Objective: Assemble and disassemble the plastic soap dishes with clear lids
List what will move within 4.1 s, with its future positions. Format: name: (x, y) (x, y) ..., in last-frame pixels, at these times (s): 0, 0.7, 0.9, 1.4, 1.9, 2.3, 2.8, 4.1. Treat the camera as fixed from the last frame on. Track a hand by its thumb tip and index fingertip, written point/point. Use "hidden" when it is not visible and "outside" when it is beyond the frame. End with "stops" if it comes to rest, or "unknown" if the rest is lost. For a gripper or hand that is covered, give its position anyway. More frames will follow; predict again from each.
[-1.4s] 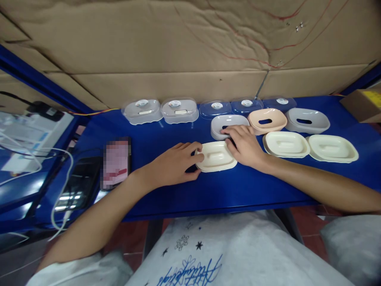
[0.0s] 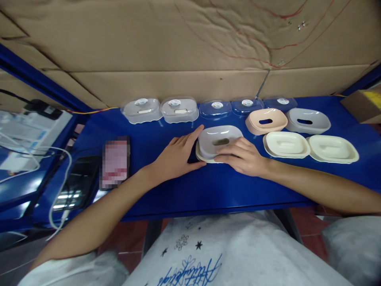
grey slotted soap dish insert: (220, 141) (220, 151) (220, 152) (217, 151) (213, 149) (210, 149) (212, 156) (212, 146)
clear lid with round sticker: (215, 109) (215, 109) (215, 109) (215, 109) (215, 109) (215, 109) (220, 124) (211, 141)
left hand: (205, 163)/(203, 127) (207, 167)/(210, 143) (207, 169)/(211, 143) (204, 166)/(209, 147) (202, 165)/(206, 149) (198, 166)/(202, 151) (196, 170)/(203, 154) (202, 158)/(200, 129)
right hand: (223, 159)/(213, 161) (221, 167)/(211, 169) (226, 164)/(213, 166) (233, 147)/(219, 145) (222, 130)/(219, 116) (221, 125)/(222, 111) (216, 135)/(220, 114) (216, 157)/(208, 135)

